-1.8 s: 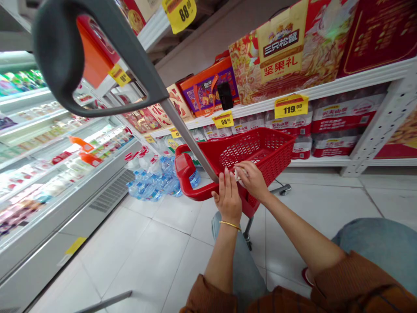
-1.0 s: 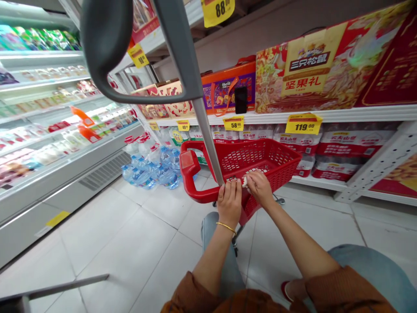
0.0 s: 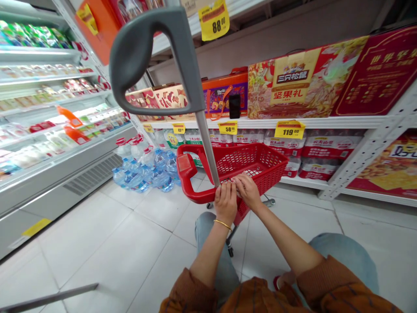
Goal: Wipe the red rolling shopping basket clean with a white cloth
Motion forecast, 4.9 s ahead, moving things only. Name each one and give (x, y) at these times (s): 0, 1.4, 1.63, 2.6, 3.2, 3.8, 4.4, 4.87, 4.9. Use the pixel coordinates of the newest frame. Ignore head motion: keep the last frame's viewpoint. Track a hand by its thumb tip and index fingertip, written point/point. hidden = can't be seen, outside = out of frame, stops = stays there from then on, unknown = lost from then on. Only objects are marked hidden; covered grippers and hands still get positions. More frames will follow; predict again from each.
left hand: (233, 192)/(235, 183) (224, 193)/(227, 185) (221, 194)/(225, 186) (235, 194)/(236, 182) (227, 194)/(231, 182) (227, 196)/(231, 182) (234, 193)/(232, 183) stops
right hand: (237, 181)/(232, 180) (237, 182)/(234, 181) (238, 184)/(236, 183) (239, 193)/(236, 181) (237, 189)/(228, 181) (233, 189)/(229, 184) (242, 186)/(236, 179) (233, 192)/(228, 183) (233, 192)/(228, 183)

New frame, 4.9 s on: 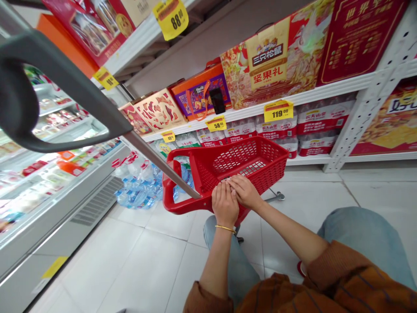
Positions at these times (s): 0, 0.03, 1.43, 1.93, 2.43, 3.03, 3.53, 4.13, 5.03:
red rolling shopping basket: (226, 174) (226, 174) (226, 175) (227, 174) (226, 176) (220, 179) (219, 180) stops
white cloth: (232, 185) (232, 185) (238, 184) (247, 177) (246, 181) (242, 184) (253, 182) (249, 184) (257, 180)
left hand: (232, 191)/(229, 181) (232, 192)/(229, 181) (231, 193)/(229, 182) (230, 192)/(229, 183) (227, 194)/(226, 185) (241, 189)/(238, 180) stops
right hand: (232, 190)/(225, 182) (232, 190)/(226, 182) (236, 184)/(233, 181) (246, 179)/(243, 176) (244, 181)/(240, 178) (240, 188)/(236, 184) (252, 183)/(246, 179) (246, 182)/(241, 179) (255, 179)/(251, 177)

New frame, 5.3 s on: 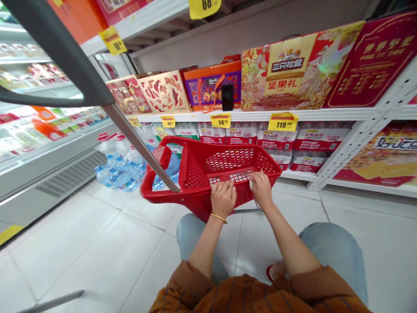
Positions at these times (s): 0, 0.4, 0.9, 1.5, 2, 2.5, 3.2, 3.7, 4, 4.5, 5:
red rolling shopping basket: (211, 174) (210, 176) (210, 174) (209, 174) (206, 175) (204, 175) (201, 175) stops
white cloth: (251, 183) (236, 186) (245, 186) (251, 184) (246, 186) (246, 187) (244, 187) (242, 189) (248, 188) (248, 188) (256, 187)
left hand: (234, 188)/(235, 181) (234, 188)/(234, 182) (233, 189)/(235, 182) (231, 188)/(233, 181) (242, 188)/(242, 179) (241, 189)/(242, 182) (238, 188)/(240, 184) (236, 189)/(239, 184) (233, 190)/(236, 185) (246, 189)/(246, 181) (246, 188)/(247, 183)
right hand: (251, 178)/(246, 176) (235, 185)/(231, 181) (244, 182)/(240, 180) (250, 179)/(247, 177) (245, 182)/(242, 178) (246, 183)/(243, 180) (243, 184)/(239, 181) (242, 184)/(239, 181) (247, 184)/(244, 181) (246, 184)/(243, 180) (256, 183)/(252, 180)

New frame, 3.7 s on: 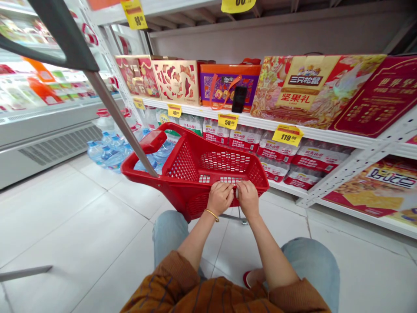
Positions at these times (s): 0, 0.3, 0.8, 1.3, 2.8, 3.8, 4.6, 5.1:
red rolling shopping basket: (199, 170) (197, 170) (196, 170) (197, 171) (198, 171) (208, 166) (224, 170) (232, 171)
white cloth: (238, 191) (244, 192) (244, 192) (251, 192) (253, 191) (251, 180) (260, 188) (264, 177)
left hand: (232, 191)/(235, 186) (229, 191)/(233, 187) (242, 192)/(243, 185) (241, 191)/(244, 187) (243, 191)/(245, 185) (247, 182)/(248, 177) (254, 182)/(257, 174) (256, 182)/(258, 174)
right hand: (238, 187)/(236, 183) (244, 188)/(241, 184) (243, 188)/(240, 183) (252, 188)/(248, 185) (253, 187)/(250, 182) (251, 183)/(250, 175) (259, 189)/(267, 183) (256, 177)/(270, 174)

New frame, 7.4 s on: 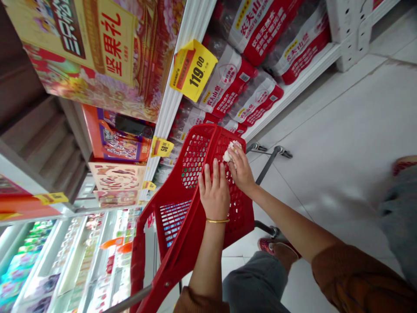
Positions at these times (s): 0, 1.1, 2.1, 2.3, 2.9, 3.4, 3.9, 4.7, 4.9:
red rolling shopping basket: (203, 202) (201, 195) (204, 188) (205, 187) (208, 181) stops
white cloth: (231, 152) (226, 150) (229, 142) (234, 146) (219, 138) (228, 143) (232, 149) (221, 151) (230, 153)
left hand: (224, 181)/(224, 163) (213, 166)/(218, 148) (213, 162)/(217, 150) (213, 163)/(218, 151) (213, 161)/(218, 147) (215, 162)/(218, 151) (212, 172)/(216, 161) stops
right hand: (231, 162)/(227, 148) (224, 160)/(225, 145) (229, 146)/(223, 137) (235, 150)/(230, 139) (220, 147)/(212, 137) (227, 153)/(220, 144) (232, 158)/(226, 147) (223, 160)/(217, 150) (233, 161)/(227, 151)

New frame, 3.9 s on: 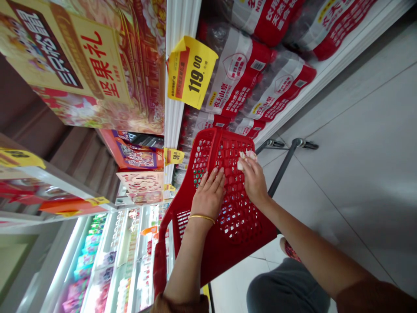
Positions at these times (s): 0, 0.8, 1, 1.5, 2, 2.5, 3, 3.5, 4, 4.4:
white cloth: (246, 160) (232, 164) (244, 164) (250, 165) (224, 167) (241, 162) (257, 168) (228, 175) (237, 178) (250, 176)
left hand: (224, 190)/(227, 175) (224, 190)/(227, 173) (224, 190)/(227, 174) (224, 191)/(226, 176) (220, 194)/(219, 176) (222, 193)/(221, 178) (221, 196)/(227, 179) (218, 199)/(223, 184) (219, 199)/(223, 183) (222, 202)/(226, 185)
right hand: (247, 171)/(239, 158) (236, 175)/(227, 164) (248, 174)/(240, 163) (243, 172)/(244, 161) (222, 175)/(220, 161) (238, 175)/(231, 164) (255, 174)/(250, 163) (222, 190)/(216, 176) (231, 189)/(224, 180) (247, 183)/(239, 172)

